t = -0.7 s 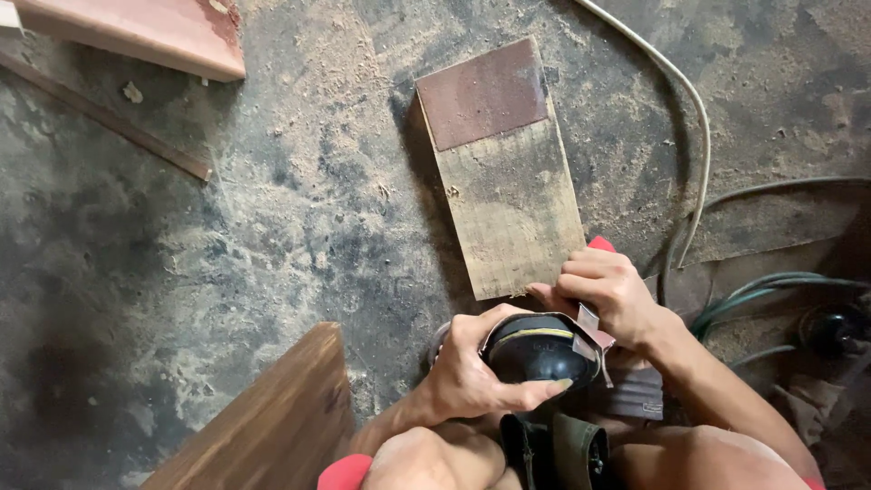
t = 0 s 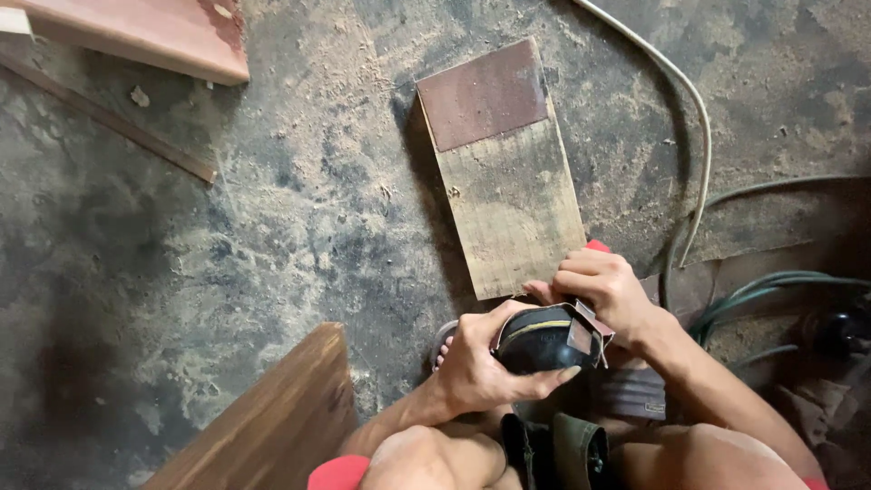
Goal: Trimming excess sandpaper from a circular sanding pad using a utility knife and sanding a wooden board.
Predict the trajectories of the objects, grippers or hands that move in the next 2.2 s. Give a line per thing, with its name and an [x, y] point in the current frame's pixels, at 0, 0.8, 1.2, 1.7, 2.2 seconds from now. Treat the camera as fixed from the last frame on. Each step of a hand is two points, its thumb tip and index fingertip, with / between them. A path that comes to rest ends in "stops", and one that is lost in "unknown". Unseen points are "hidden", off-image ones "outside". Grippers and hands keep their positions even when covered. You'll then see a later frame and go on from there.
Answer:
black round sanding pad with sandpaper: [547, 342] [548, 339] [549, 347] [539, 362] [549, 351]
red utility knife: [592, 276] [603, 281] [599, 291] [593, 304] [594, 290]
left hand: [562, 380]/[550, 327] [560, 367]/[545, 313] [559, 382]/[549, 320] [539, 391]/[530, 327] [555, 386]/[547, 325]
right hand: [536, 288]/[569, 301] [537, 291]/[565, 299] [542, 316]/[566, 313] [546, 285]/[582, 307] [545, 280]/[579, 304]

